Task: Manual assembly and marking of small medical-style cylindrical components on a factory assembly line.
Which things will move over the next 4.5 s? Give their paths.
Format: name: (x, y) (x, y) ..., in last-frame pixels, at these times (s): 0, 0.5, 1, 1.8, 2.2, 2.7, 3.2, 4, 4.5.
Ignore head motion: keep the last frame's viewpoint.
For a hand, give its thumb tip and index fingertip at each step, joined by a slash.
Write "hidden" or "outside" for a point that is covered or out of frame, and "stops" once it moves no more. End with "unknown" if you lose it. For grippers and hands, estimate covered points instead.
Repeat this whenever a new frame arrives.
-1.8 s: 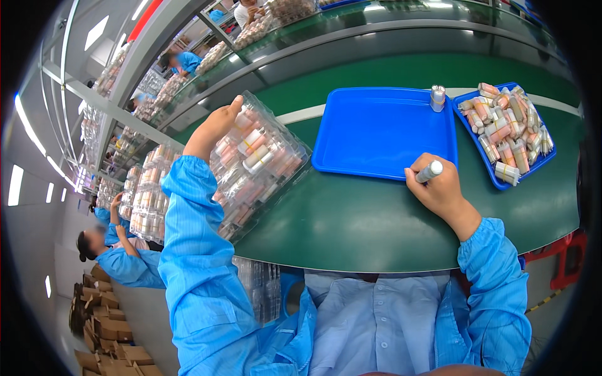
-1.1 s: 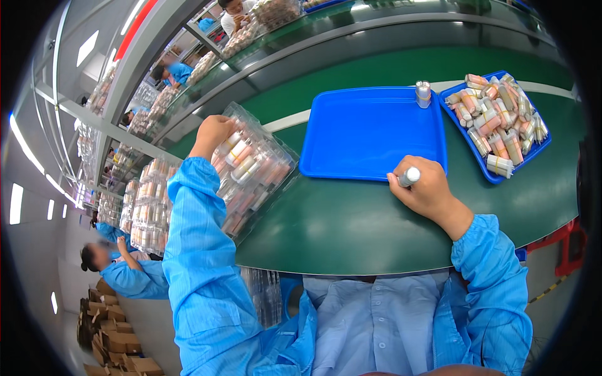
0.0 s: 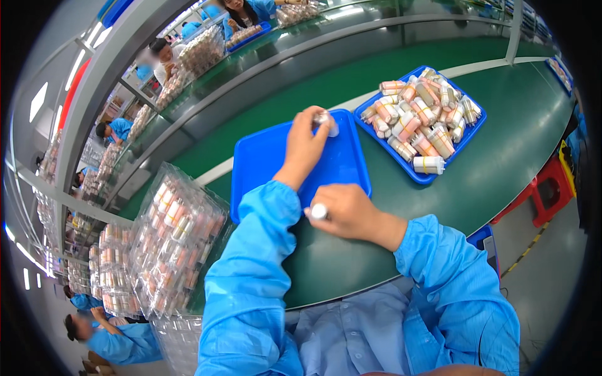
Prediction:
grey tape-wrapped pen-like tool: (319, 212) (347, 188) (339, 206) (334, 205) (341, 194) (334, 200) (343, 170) (334, 203) (344, 192)
banded grey and white cylinder bundle: (325, 123) (315, 227) (315, 229) (314, 227) (314, 228) (316, 231) (277, 227) hidden hidden
left hand: (328, 125)/(321, 111) (320, 235)/(312, 214) (325, 236)/(312, 215) (319, 233)/(305, 203) (320, 241)/(307, 203) (320, 240)/(307, 213) (265, 225)/(273, 205) (153, 174)/(148, 167) (301, 212)/(307, 199)
right hand: (311, 211)/(322, 208) (319, 201)/(325, 205) (315, 213)/(320, 214) (312, 213)/(319, 213) (312, 208)/(319, 207) (313, 212)/(319, 212) (317, 188)/(325, 193) (314, 210)/(323, 208) (346, 185)/(335, 175)

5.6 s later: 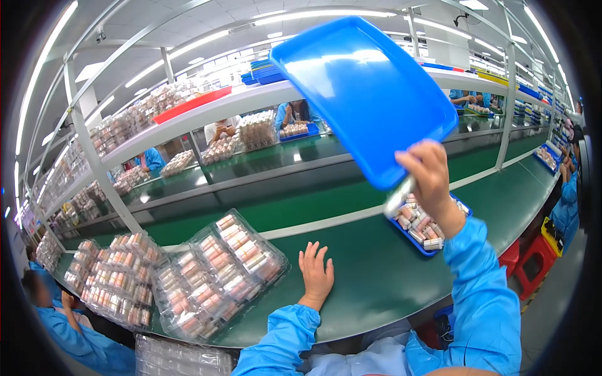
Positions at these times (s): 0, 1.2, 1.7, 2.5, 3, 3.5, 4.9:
grey tape-wrapped pen-like tool: (402, 192) (292, 99) (459, 243) (432, 249) (397, 264) (358, 273) (382, 252)
empty blue plastic tray: (367, 94) (293, 62) (293, 62) hidden hidden hidden hidden
blue tray full of cylinder bundles: (425, 220) (425, 220) (425, 220) (380, 234) (344, 241) stops
banded white and olive cylinder bundle: (433, 244) (433, 244) (433, 244) (355, 259) (310, 266) (333, 279) (341, 282)
left hand: (328, 261)/(323, 248) (335, 264)/(336, 257) (383, 266)/(390, 254) (348, 261)/(342, 257) (312, 274)/(307, 258) (337, 294)/(336, 279) (349, 290)/(345, 277)
right hand: (406, 168)/(400, 155) (313, 96)/(299, 87) (465, 240)/(462, 229) (438, 251)/(432, 240) (404, 261)/(397, 248) (344, 280)/(350, 278) (358, 261)/(361, 265)

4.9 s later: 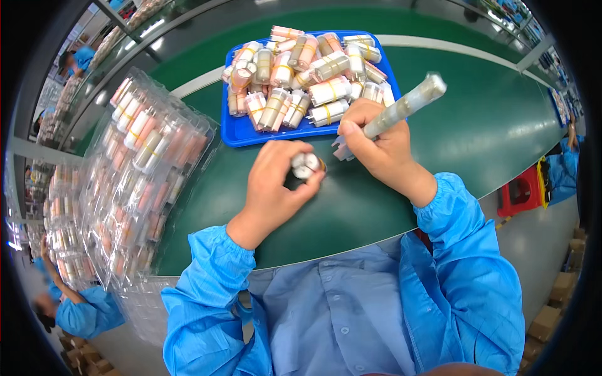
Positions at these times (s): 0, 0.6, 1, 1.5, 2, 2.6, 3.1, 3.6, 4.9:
grey tape-wrapped pen-like tool: (389, 117) (362, 137) (372, 133) (352, 153) (355, 136) (375, 116) (375, 124) (383, 132) (374, 123)
banded white and olive cylinder bundle: (307, 165) (317, 173) (316, 170) (317, 175) (318, 173) (224, 171) stops
banded pink, grey and white cylinder bundle: (275, 109) (275, 109) (275, 109) (275, 109) (275, 109) (275, 109) (277, 108) (327, 163) (329, 164)
left hand: (321, 174)/(314, 153) (327, 182)/(314, 157) (324, 183)/(307, 145) (325, 182)/(309, 139) (321, 189)/(310, 139) (235, 175)/(215, 158) (285, 127)/(268, 113) (333, 174)/(323, 138) (333, 177)/(319, 137)
right hand: (341, 127)/(345, 134) (322, 151)/(331, 152) (324, 145)/(334, 146) (318, 152)/(327, 152) (317, 149)/(325, 147) (337, 125)/(344, 129) (337, 127)/(344, 130) (341, 134)/(348, 137) (338, 134)/(347, 136)

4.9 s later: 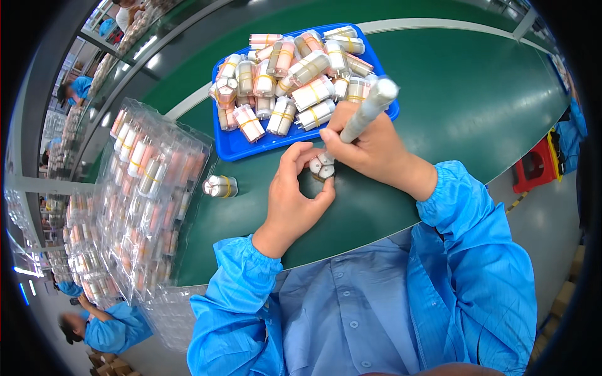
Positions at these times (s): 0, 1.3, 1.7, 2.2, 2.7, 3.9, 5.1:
grey tape-wrapped pen-like tool: (360, 120) (374, 89) (340, 106) (340, 106) (346, 109) (350, 116) (372, 89)
banded pink, grey and white cylinder bundle: (322, 166) (312, 165) (307, 171) (291, 189) (217, 218) hidden hidden
banded pink, grey and white cylinder bundle: (226, 92) (226, 92) (226, 92) (226, 92) (226, 92) (226, 92) (313, 144)
left hand: (329, 179)/(308, 142) (308, 175)/(302, 140) (296, 174)/(296, 142) (281, 190)/(276, 163) (230, 209)/(207, 196) (107, 142)/(99, 145) (322, 156)/(299, 128)
right hand: (324, 137)/(334, 138) (334, 105)/(340, 116) (320, 125)/(327, 124) (319, 123)/(328, 125) (321, 126)/(330, 125) (329, 123)/(338, 127) (333, 110)/(341, 115)

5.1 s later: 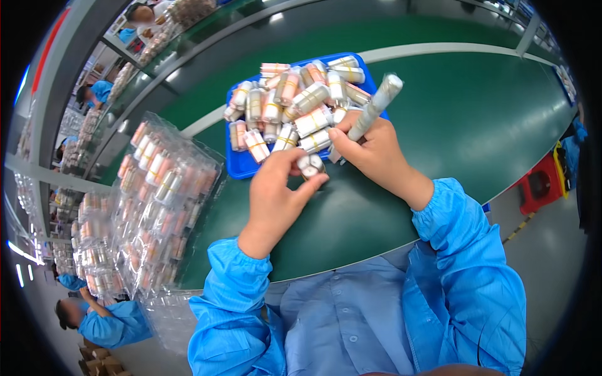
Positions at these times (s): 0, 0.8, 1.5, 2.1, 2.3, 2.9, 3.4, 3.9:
grey tape-wrapped pen-like tool: (366, 118) (355, 138) (346, 137) (345, 140) (370, 114) (356, 128) (359, 138) (362, 144)
banded pink, grey and white cylinder bundle: (311, 166) (319, 176) (318, 179) (326, 184) (313, 178) (231, 194) stops
banded pink, grey and white cylinder bundle: (257, 146) (257, 146) (257, 146) (257, 146) (257, 146) (257, 146) (259, 146) (322, 184)
left hand: (320, 178)/(300, 152) (329, 186)/(313, 161) (328, 187)/(308, 156) (332, 195)/(315, 154) (321, 189)/(306, 165) (276, 172)/(265, 157) (283, 160)/(271, 149) (335, 188)/(315, 166)
right hand: (330, 137)/(337, 142) (323, 154)/(332, 156) (321, 152)/(329, 156) (322, 156)/(325, 150) (333, 131)/(338, 138) (326, 143)/(334, 150) (327, 150)/(336, 152) (325, 156)/(334, 158)

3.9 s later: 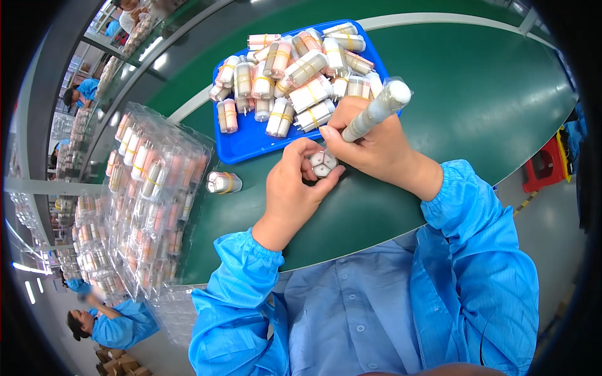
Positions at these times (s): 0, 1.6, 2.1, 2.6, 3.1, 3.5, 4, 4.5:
grey tape-wrapped pen-like tool: (368, 118) (357, 114) (369, 101) (357, 108) (347, 112) (362, 85) (345, 116) (347, 118)
banded pink, grey and white cylinder bundle: (323, 164) (322, 163) (323, 160) (323, 159) (322, 159) (303, 186) (225, 206) (227, 213)
left hand: (338, 167)/(314, 144) (330, 175)/(310, 130) (327, 171)/(307, 130) (325, 174)/(308, 123) (330, 167)/(319, 129) (288, 191)/(282, 155) (222, 204)/(203, 187) (215, 214)/(205, 181)
right hand: (325, 133)/(336, 135) (324, 134)/(333, 132) (328, 125)/(336, 126) (323, 129)/(332, 128) (319, 131)/(325, 126) (331, 104)/(339, 113) (318, 135)/(329, 131) (321, 136)/(329, 130)

